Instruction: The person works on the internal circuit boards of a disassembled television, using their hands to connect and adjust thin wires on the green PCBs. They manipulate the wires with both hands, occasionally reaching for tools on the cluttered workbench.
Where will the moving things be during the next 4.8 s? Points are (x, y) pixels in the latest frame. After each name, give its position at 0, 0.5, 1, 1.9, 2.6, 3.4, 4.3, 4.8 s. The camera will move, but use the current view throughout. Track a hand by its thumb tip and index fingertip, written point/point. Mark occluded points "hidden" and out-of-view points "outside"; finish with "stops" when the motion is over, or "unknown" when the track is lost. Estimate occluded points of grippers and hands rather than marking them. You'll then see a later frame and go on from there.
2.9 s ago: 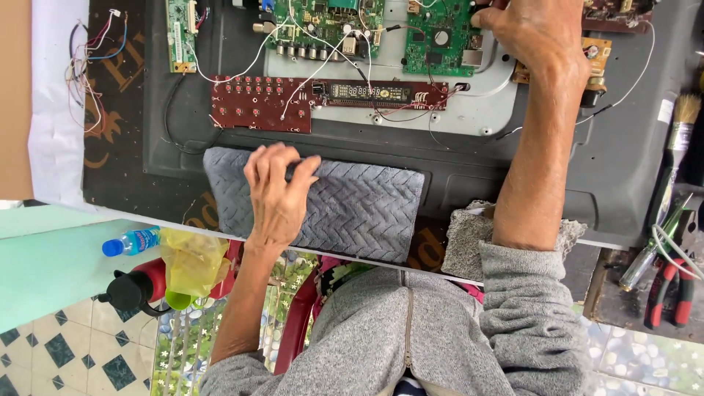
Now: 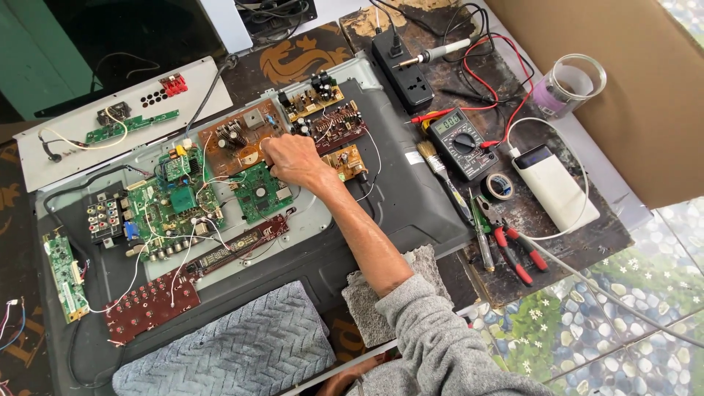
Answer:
thin white wire with black end: (223, 179) (223, 179) (223, 179) (223, 179) (237, 172) (231, 173) (223, 176) (220, 176)
right hand: (272, 174)/(273, 167) (269, 173)/(269, 167) (274, 163)/(273, 166) (268, 170)/(267, 166) (268, 174)/(267, 166) (243, 165)/(242, 162) (231, 177)/(233, 175) (228, 178)/(228, 176)

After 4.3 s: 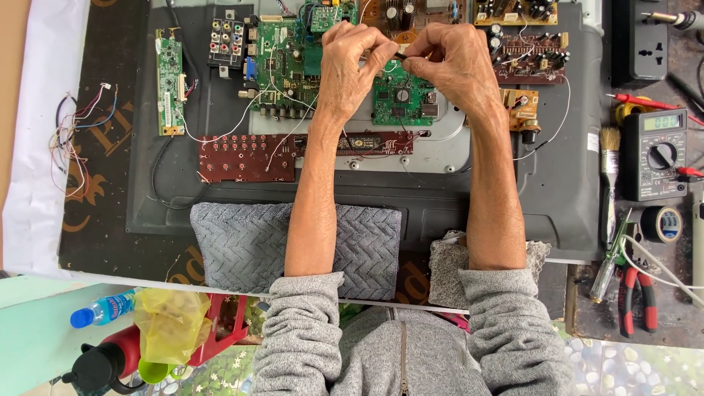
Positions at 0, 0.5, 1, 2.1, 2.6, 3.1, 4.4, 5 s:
left hand: (398, 45)/(383, 62) (396, 57)/(391, 56) (393, 59)/(392, 56) (394, 47)/(380, 66) (395, 53)/(382, 68) (391, 55)/(382, 67) (394, 52)/(384, 54) (391, 42)/(384, 61)
right hand: (403, 61)/(408, 60) (402, 60)/(406, 58) (402, 52)/(409, 58) (398, 53)/(401, 62) (401, 58)/(407, 71) (401, 66)/(398, 63) (402, 45)/(400, 52) (388, 49)/(395, 56)

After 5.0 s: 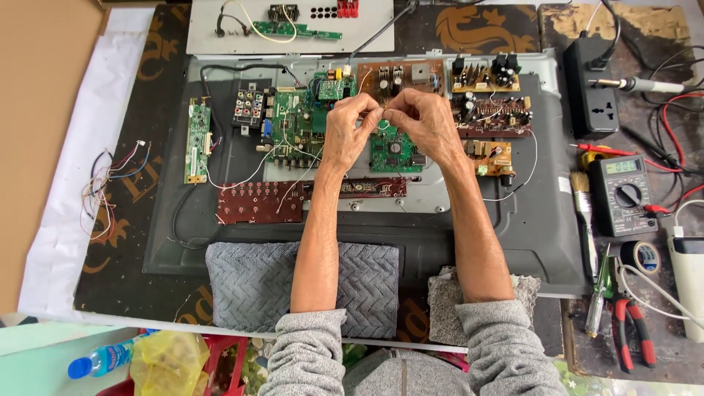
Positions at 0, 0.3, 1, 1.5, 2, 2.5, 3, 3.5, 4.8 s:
right hand: (383, 112)/(389, 117) (384, 110)/(390, 116) (391, 106)/(393, 113) (390, 110)/(392, 114) (389, 113)/(395, 101) (387, 111)/(389, 113) stops

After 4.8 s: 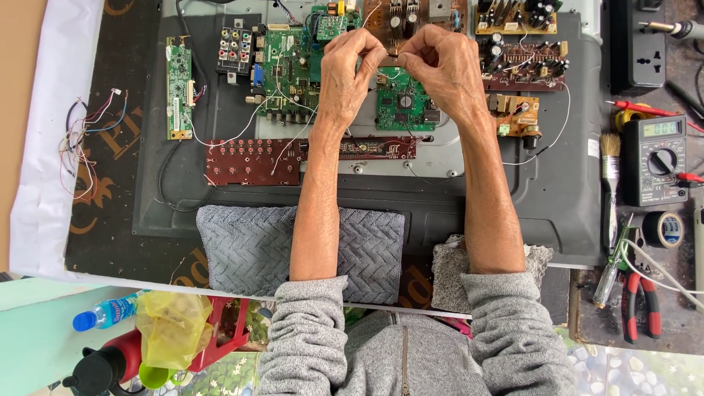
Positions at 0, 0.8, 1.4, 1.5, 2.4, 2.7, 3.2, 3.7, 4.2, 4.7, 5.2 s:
left hand: (383, 47)/(378, 62) (381, 50)/(379, 64) (391, 52)/(385, 63) (389, 52)/(382, 65) (380, 51)/(374, 68) (380, 49)/(373, 69) (381, 49)/(384, 60) (387, 50)/(389, 53) (376, 46)/(382, 56) (392, 49)/(391, 46) (390, 48)/(392, 37)
right hand: (401, 54)/(404, 61) (394, 62)/(400, 61) (394, 65)/(397, 67) (392, 64)/(396, 68) (389, 55)/(391, 53) (390, 49)/(388, 54) (398, 47)/(395, 48) (402, 51)/(397, 50) (390, 55)/(394, 59) (402, 55)/(394, 56) (402, 49)/(405, 56)

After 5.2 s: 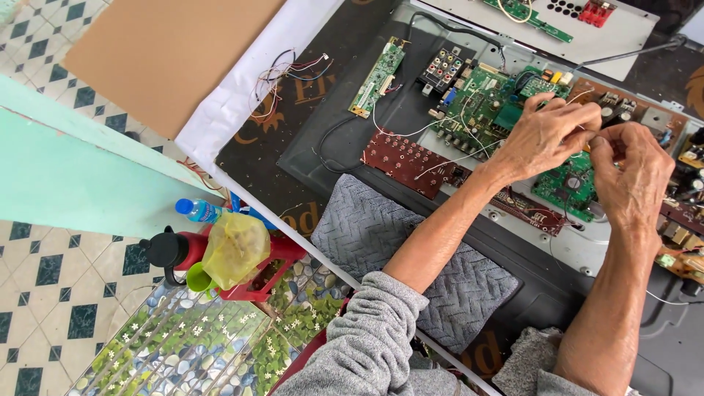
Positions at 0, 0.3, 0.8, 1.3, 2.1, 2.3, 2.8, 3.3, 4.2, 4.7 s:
left hand: (584, 132)/(595, 125) (589, 132)/(604, 117) (590, 133)/(589, 127) (582, 130)/(588, 128) (589, 131)/(582, 131) stops
right hand: (602, 139)/(601, 146) (597, 135)/(597, 143) (594, 137)/(600, 141) (590, 138)/(595, 140) (588, 135)/(596, 136) (588, 134)/(596, 135) (588, 134)/(596, 136) (587, 134)/(597, 133) (592, 133)/(597, 136) (592, 132)/(596, 137)

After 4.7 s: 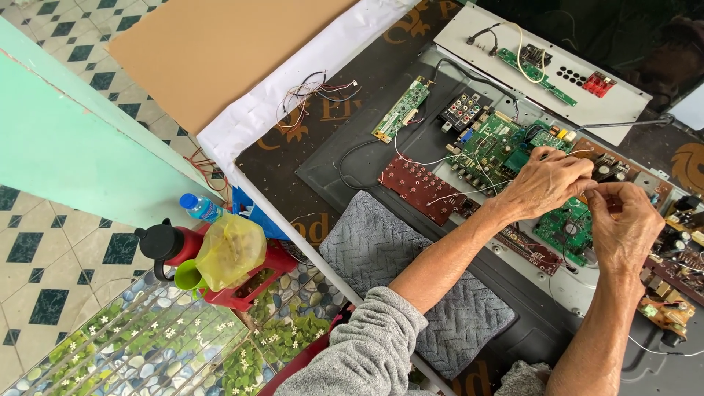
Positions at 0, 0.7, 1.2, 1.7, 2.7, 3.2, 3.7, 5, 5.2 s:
left hand: (591, 183)/(581, 181) (591, 183)/(583, 184) (590, 181)/(583, 183) (590, 184)/(585, 183) (590, 186)/(585, 189) (593, 175)/(582, 189) (608, 180)/(606, 182) (591, 166)/(592, 168) (589, 167)/(592, 169)
right hand: (591, 187)/(594, 192) (592, 189)/(595, 190) (597, 190)/(597, 191) (594, 190)/(598, 191) (595, 195)/(601, 194) (606, 181)/(615, 186) (607, 182)/(608, 192) (591, 171)/(596, 179) (589, 172)/(595, 177)

